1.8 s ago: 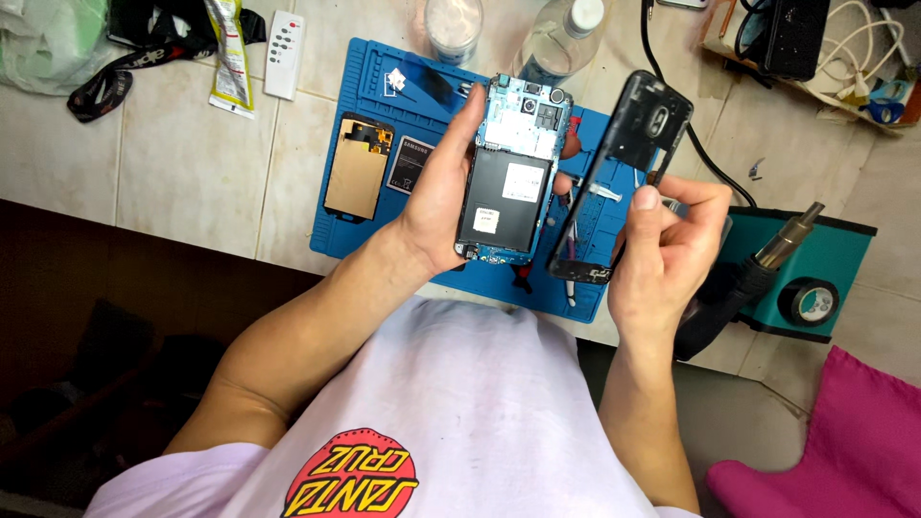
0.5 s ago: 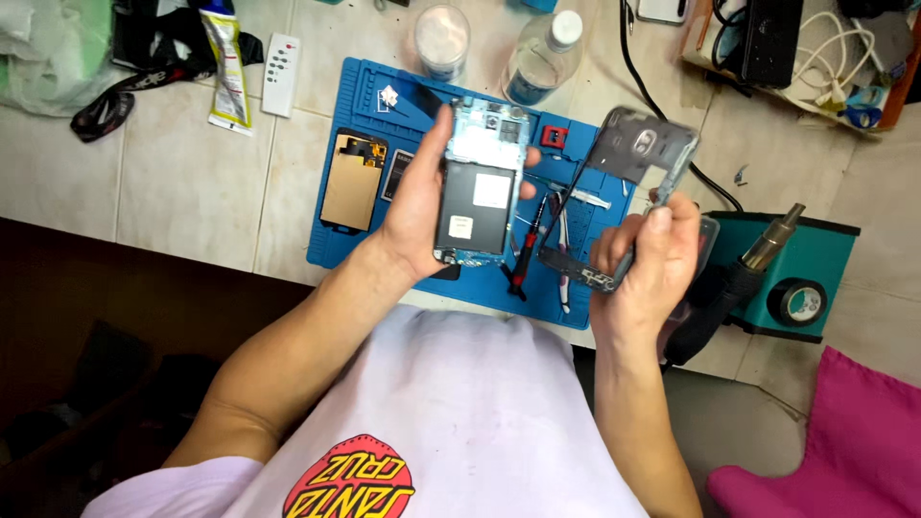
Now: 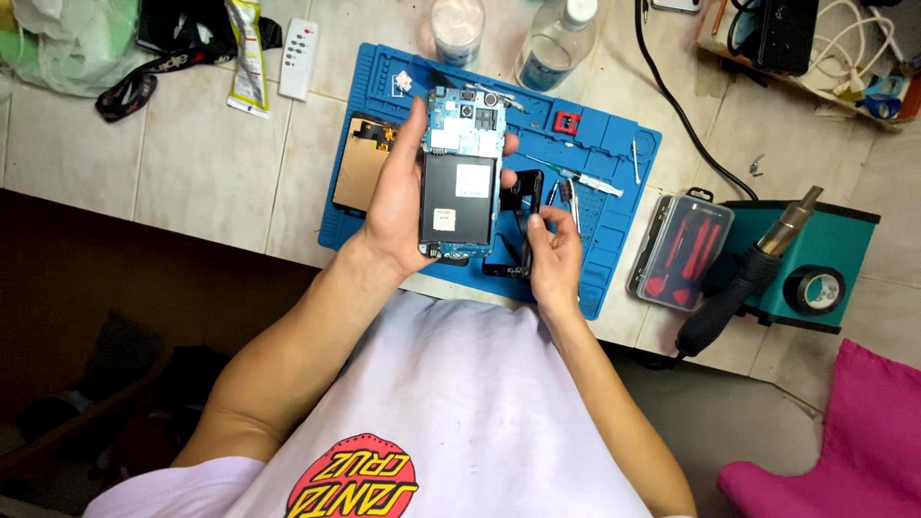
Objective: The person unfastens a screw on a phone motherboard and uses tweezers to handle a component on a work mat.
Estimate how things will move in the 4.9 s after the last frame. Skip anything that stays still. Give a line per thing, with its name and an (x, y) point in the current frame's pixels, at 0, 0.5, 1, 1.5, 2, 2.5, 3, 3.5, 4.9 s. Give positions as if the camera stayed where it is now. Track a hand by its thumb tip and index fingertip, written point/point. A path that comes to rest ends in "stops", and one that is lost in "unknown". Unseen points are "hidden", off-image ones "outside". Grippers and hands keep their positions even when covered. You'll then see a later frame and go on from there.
opened phone body with blue motherboard: (462, 174) (474, 176) (476, 170) (442, 188) (447, 176) (450, 158) (459, 150) (457, 152) (452, 155)
black phone midframe: (512, 223) (518, 228) (518, 242) (489, 231) stops
left hand: (420, 102)/(505, 120) (431, 102)/(521, 124) (423, 91)/(520, 108) (408, 128)/(468, 137) (418, 118)/(471, 131) (423, 103)/(476, 118) (431, 91)/(484, 109) (430, 95)/(481, 111) (423, 98)/(475, 112)
right hand: (536, 218)/(535, 215) (533, 219)/(530, 216) (526, 218)/(524, 214) (509, 242)/(516, 232) (570, 168)/(592, 141) (567, 144)/(578, 118) (582, 134)/(572, 133) (580, 126)/(572, 144) (581, 117)/(588, 128)

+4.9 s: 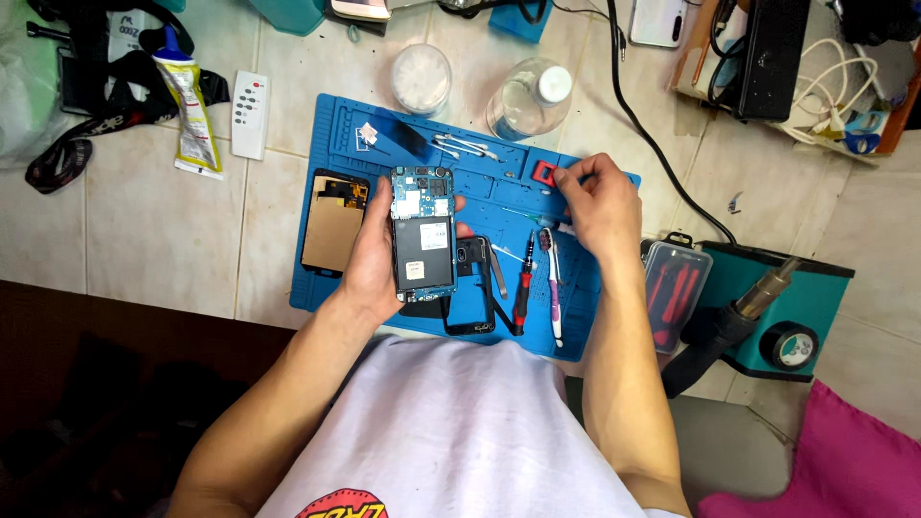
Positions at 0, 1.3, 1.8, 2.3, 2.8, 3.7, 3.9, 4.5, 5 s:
opened phone body with blue motherboard: (424, 233) (430, 251) (437, 229) (422, 225) (415, 235) (419, 235) (419, 234) (420, 234) (408, 228)
black curved tweezers: (501, 311) (498, 295) (505, 295) (540, 248) (582, 193) (573, 191) (572, 192) (585, 202) (571, 237)
left hand: (389, 179)/(447, 182) (408, 189)/(470, 208) (411, 167)/(472, 184) (400, 164)/(461, 185) (395, 179)/(453, 199) (400, 181)/(455, 201) (401, 178)/(457, 199) (402, 179)/(457, 199) (386, 170)/(441, 187)
right hand: (560, 172)/(566, 181) (506, 319)/(516, 309) (512, 324)/(524, 318) (585, 315)/(573, 296) (581, 202)/(586, 190) (567, 194)/(573, 186) (566, 193)/(572, 186) (579, 204)/(580, 196) (562, 236)/(562, 230)

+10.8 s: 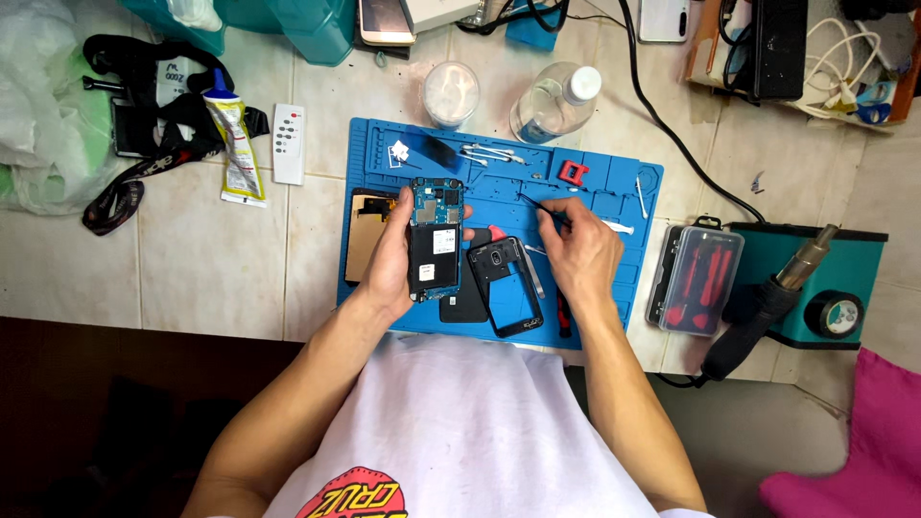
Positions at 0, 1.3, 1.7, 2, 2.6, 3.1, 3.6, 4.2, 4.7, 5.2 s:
opened phone body with blue motherboard: (436, 239) (456, 252) (460, 258) (463, 257) (458, 256) (461, 257) (458, 256) (463, 255) (476, 260) (488, 279)
black curved tweezers: (550, 213) (568, 246) (587, 246) (584, 243) (576, 244) (585, 241) (570, 242) (568, 236) (557, 238) (561, 244)
left hand: (411, 190)/(461, 196) (439, 202)/(489, 212) (441, 206)/(494, 217) (443, 207)/(494, 216) (441, 208)/(491, 217) (448, 207)/(494, 223) (444, 213)/(487, 228) (449, 205)/(464, 212) (468, 233)/(466, 210) (494, 258)/(476, 224)
right hand: (544, 214)/(546, 210) (566, 249)/(567, 244) (577, 248)/(574, 238) (584, 245)/(577, 232) (579, 249)/(577, 239) (586, 245)/(577, 246) (576, 250)/(589, 260) (576, 244)/(577, 287) (568, 251)/(572, 289) (572, 259)/(581, 295)

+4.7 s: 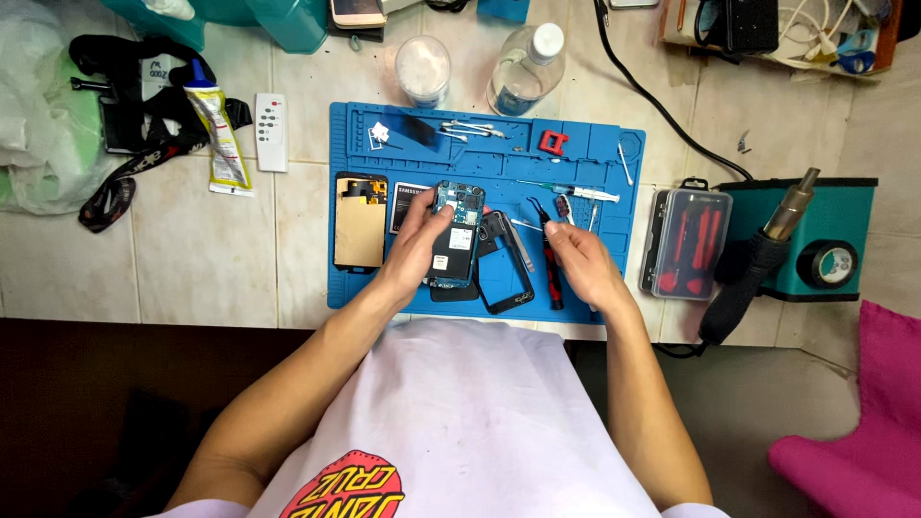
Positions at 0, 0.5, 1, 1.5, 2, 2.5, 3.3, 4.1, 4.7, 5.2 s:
opened phone body with blue motherboard: (456, 235) (473, 260) (472, 263) (471, 253) (489, 258) (481, 284) stops
black curved tweezers: (541, 213) (544, 218) (560, 216) (568, 210) (567, 216) (566, 227) (532, 235) (513, 233) (508, 232) (501, 212)
red and black precision screwdriver: (551, 263) (551, 263) (551, 263) (551, 263) (551, 263) (551, 263) (551, 263) (551, 263) (543, 258) (612, 258)
left hand: (447, 208)/(447, 189) (472, 230)/(457, 202) (469, 232)/(429, 194) (475, 235)/(444, 197) (486, 244)/(472, 210) (566, 254)/(564, 225) (534, 248)/(528, 239) (519, 236)/(517, 228) (498, 232)/(498, 228) (487, 213)/(492, 207)
right hand: (553, 225)/(559, 263) (556, 232)/(567, 268) (568, 225)/(575, 271) (581, 219)/(595, 271) (581, 225)/(598, 276) (581, 232)/(583, 288) (542, 238)/(512, 274) (530, 232)/(488, 244) (543, 293)/(562, 292) (607, 262)/(624, 246)

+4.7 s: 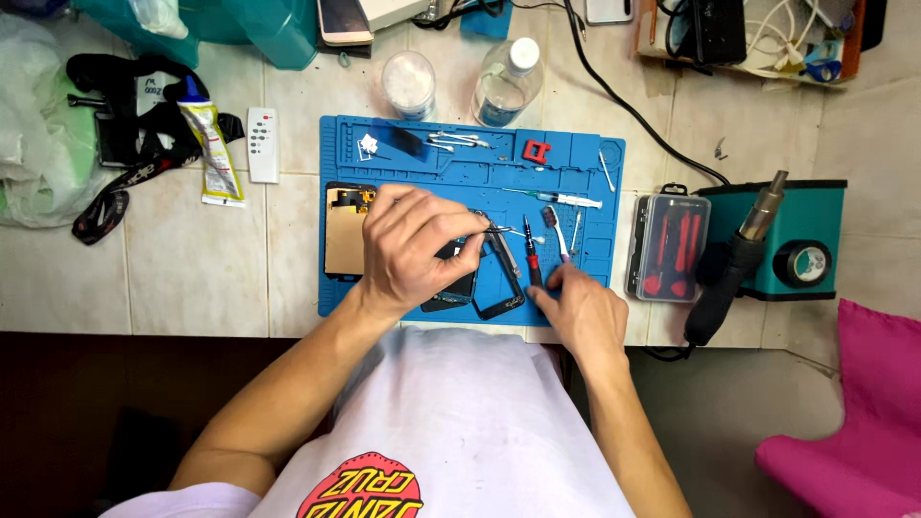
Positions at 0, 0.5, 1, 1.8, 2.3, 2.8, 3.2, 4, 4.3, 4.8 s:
black curved tweezers: (494, 229) (486, 210) (500, 223) (504, 229) (506, 228) (505, 226) (506, 224) (474, 229) stops
red and black precision screwdriver: (532, 259) (598, 255) (652, 246) (628, 251) (626, 250) (624, 246) (626, 244) (650, 249) stops
left hand: (484, 229)/(483, 226) (473, 211)/(478, 205) (476, 207)/(492, 213) (480, 210)/(499, 216) (481, 212)/(498, 216) (483, 210)/(498, 214) (482, 206)/(497, 212) (522, 245)/(525, 225) (523, 245)/(526, 226) (521, 238)/(521, 231)
right hand: (533, 294)/(552, 293) (594, 260)/(610, 245) (702, 262)/(724, 249) (669, 262)/(693, 251) (669, 261)/(694, 249) (665, 255)/(689, 244) (672, 253)/(696, 245) (707, 250)/(718, 244) (705, 251)/(714, 245) (702, 248)/(711, 242)

